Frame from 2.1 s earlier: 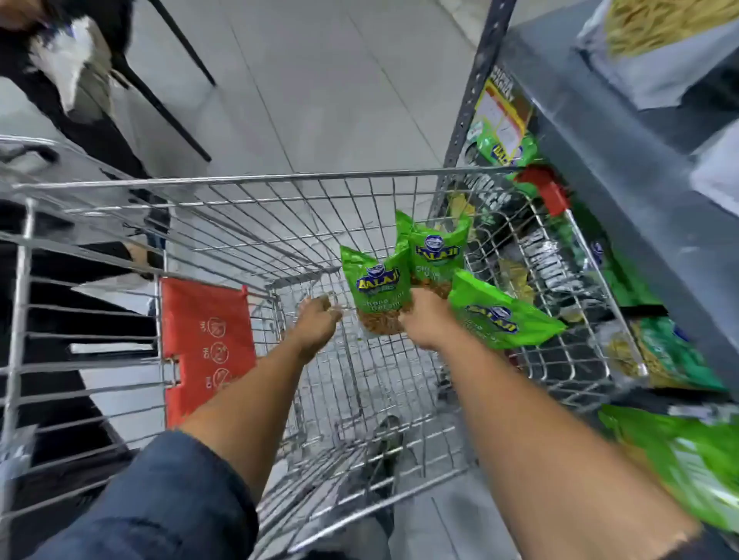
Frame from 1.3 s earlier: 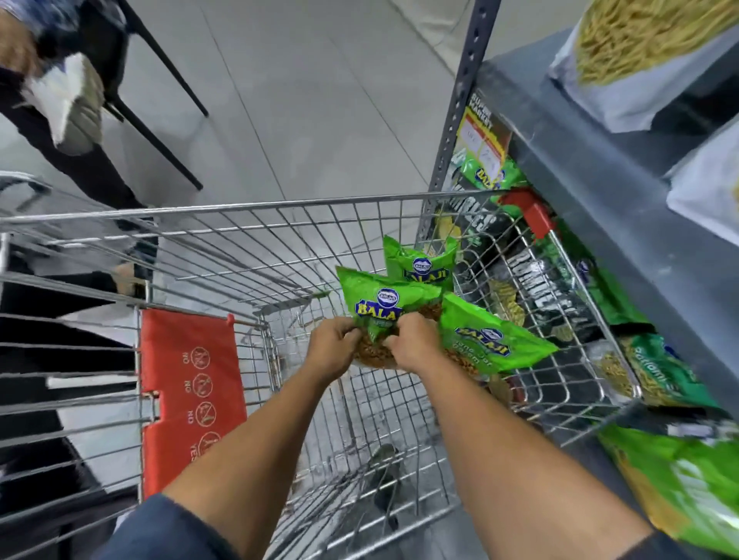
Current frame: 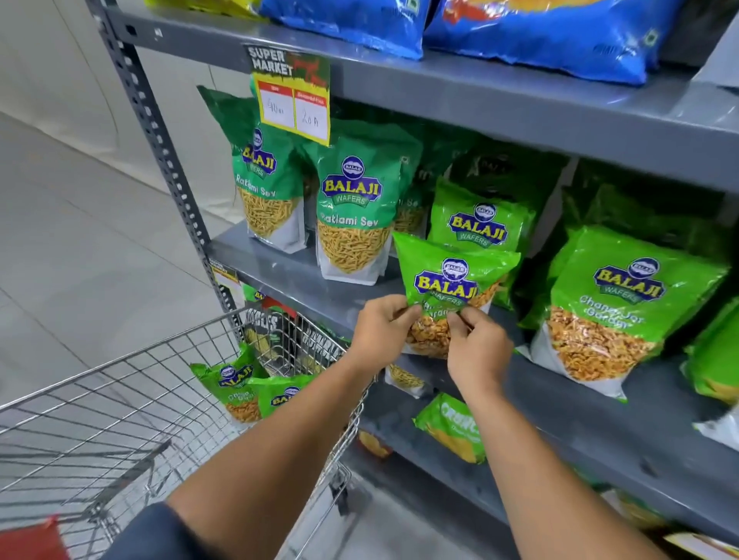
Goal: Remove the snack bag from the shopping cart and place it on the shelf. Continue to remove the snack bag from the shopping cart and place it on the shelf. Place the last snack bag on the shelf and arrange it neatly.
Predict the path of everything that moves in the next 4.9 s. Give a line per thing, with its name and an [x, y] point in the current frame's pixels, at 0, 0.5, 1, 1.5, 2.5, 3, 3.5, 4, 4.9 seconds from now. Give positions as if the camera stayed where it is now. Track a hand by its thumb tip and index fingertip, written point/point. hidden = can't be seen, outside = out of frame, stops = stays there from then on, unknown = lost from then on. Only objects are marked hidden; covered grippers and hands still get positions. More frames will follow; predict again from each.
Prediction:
green Balaji snack bag: [281, 396] [281, 396] [290, 404] [291, 400] [607, 389] [634, 369] stops
green Balaji snack bag: [232, 384] [232, 384] [232, 384] [232, 384] [232, 384] [232, 384] [232, 384] [236, 381] [283, 357]
left hand: [416, 307]/[398, 326] [266, 347]/[261, 335] [261, 414]/[256, 404] [275, 409]/[275, 421] [574, 380]/[533, 397] [601, 358]/[588, 373] [326, 349]/[324, 340] [221, 397]/[209, 389] [257, 345]/[237, 379]
right hand: [455, 313]/[455, 324] [351, 364]/[349, 352] [321, 395]/[328, 394] [315, 399]/[319, 396] [615, 384]/[598, 394] [652, 359]/[638, 365] [416, 377]/[423, 362] [256, 385]/[256, 371] [295, 358]/[315, 373]

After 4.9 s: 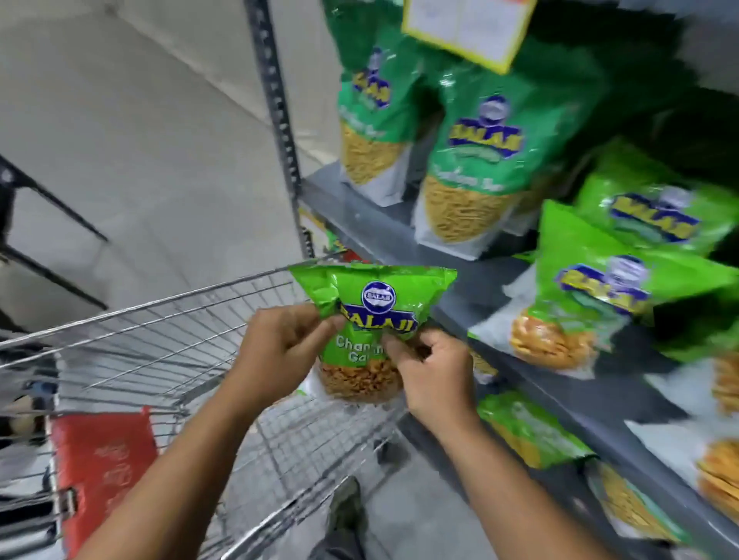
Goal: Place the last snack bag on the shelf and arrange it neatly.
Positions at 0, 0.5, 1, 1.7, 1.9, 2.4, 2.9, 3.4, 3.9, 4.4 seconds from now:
green Balaji snack bag: [704, 462] [704, 462] [704, 462] [704, 462] [704, 462] outside outside outside stops
green Balaji snack bag: [367, 333] outside outside outside outside outside outside outside outside outside
left hand: [343, 316]/[316, 346] outside outside outside outside/[704, 421] [687, 477]/[666, 423] [684, 482]/[708, 453] [530, 383]/[497, 302] [521, 356]/[525, 323] [518, 355]/[525, 330]
right hand: [379, 336]/[396, 355] outside outside outside outside outside outside [696, 267]/[686, 236] [653, 236]/[655, 213] [671, 257]/[702, 250]

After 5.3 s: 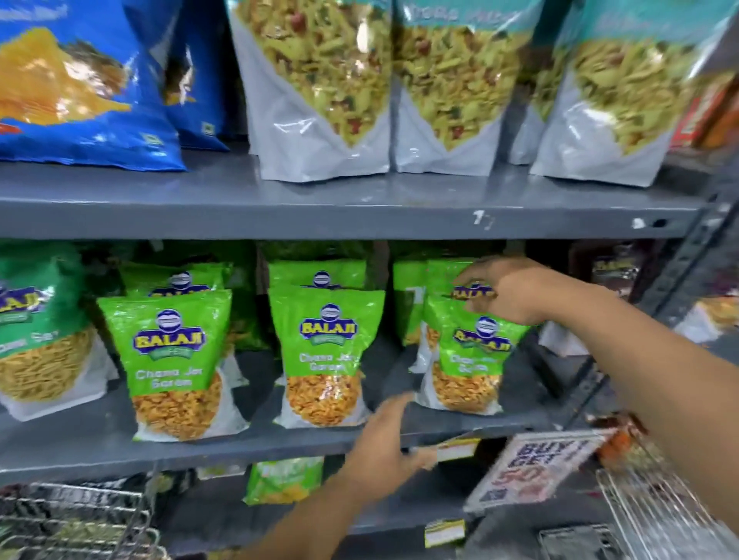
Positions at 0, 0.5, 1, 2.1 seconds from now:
left hand: [436, 450]/[411, 392] [438, 408]/[428, 397] [441, 407]/[429, 397] [445, 409]/[435, 382]
right hand: [463, 305]/[453, 284] [460, 296]/[448, 291] [528, 298]/[491, 281] [523, 317]/[502, 282]

